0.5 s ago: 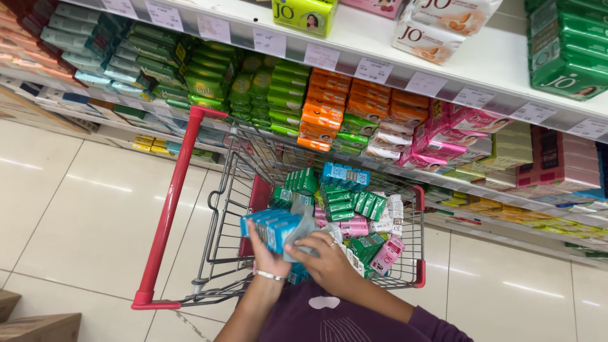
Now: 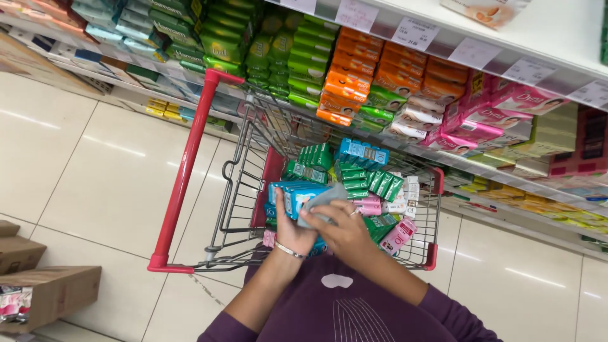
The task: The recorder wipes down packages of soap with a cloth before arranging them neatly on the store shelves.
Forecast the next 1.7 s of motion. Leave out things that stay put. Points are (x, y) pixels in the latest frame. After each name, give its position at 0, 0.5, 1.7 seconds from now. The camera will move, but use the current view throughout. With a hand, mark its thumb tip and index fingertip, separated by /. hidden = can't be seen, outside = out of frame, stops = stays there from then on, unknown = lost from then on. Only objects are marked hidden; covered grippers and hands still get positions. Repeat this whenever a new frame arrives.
blue JO soap multipack: (296, 199) (306, 201) (333, 197)
grey cloth: (325, 200) (347, 202) (319, 166)
left hand: (276, 190)/(308, 185) (282, 184)/(317, 187) (318, 185)/(322, 192)
right hand: (318, 227)/(303, 214) (364, 192)/(361, 174) (332, 214)/(345, 181)

